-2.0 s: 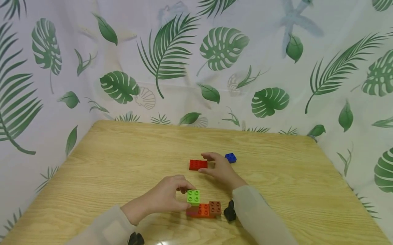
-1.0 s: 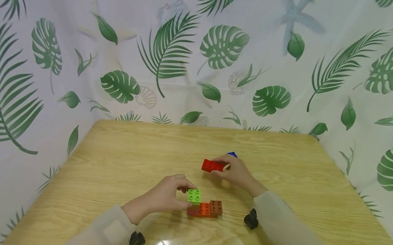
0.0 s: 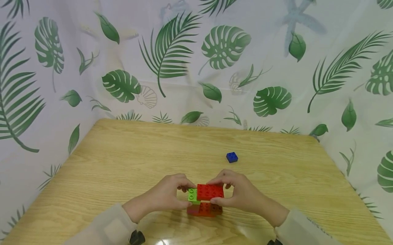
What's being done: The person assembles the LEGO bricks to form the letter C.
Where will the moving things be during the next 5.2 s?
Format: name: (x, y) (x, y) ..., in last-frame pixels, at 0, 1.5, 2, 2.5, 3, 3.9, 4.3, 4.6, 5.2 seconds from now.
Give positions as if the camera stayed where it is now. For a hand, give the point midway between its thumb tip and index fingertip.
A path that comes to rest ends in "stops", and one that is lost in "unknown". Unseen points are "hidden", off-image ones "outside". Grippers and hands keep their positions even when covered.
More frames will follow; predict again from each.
small blue LEGO brick: (232, 157) (232, 157) (232, 157) (232, 157) (232, 157) (232, 157) (232, 158) (232, 163) (227, 191)
right hand: (214, 187) (212, 189) (212, 187) (223, 187) (233, 165) (234, 152) (235, 155) (235, 160) (229, 185)

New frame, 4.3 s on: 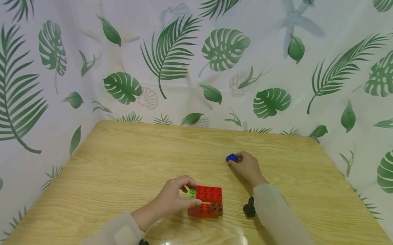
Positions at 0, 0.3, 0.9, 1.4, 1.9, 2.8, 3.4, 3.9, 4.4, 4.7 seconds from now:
small blue LEGO brick: (232, 159) (232, 164) (227, 191) (221, 202) (224, 198) stops
right hand: (235, 156) (235, 161) (229, 185) (225, 196) (225, 193) stops

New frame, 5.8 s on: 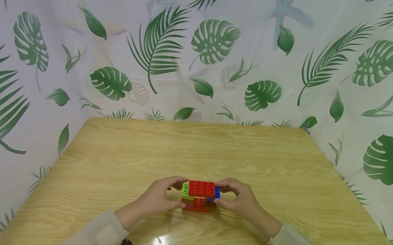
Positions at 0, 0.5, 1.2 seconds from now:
long red LEGO brick: (201, 189) (201, 189) (200, 163)
small blue LEGO brick: (217, 193) (217, 193) (211, 171)
green, brown, pink and orange LEGO assembly: (195, 203) (195, 203) (194, 189)
left hand: (195, 185) (192, 189) (193, 171)
right hand: (219, 188) (219, 186) (218, 166)

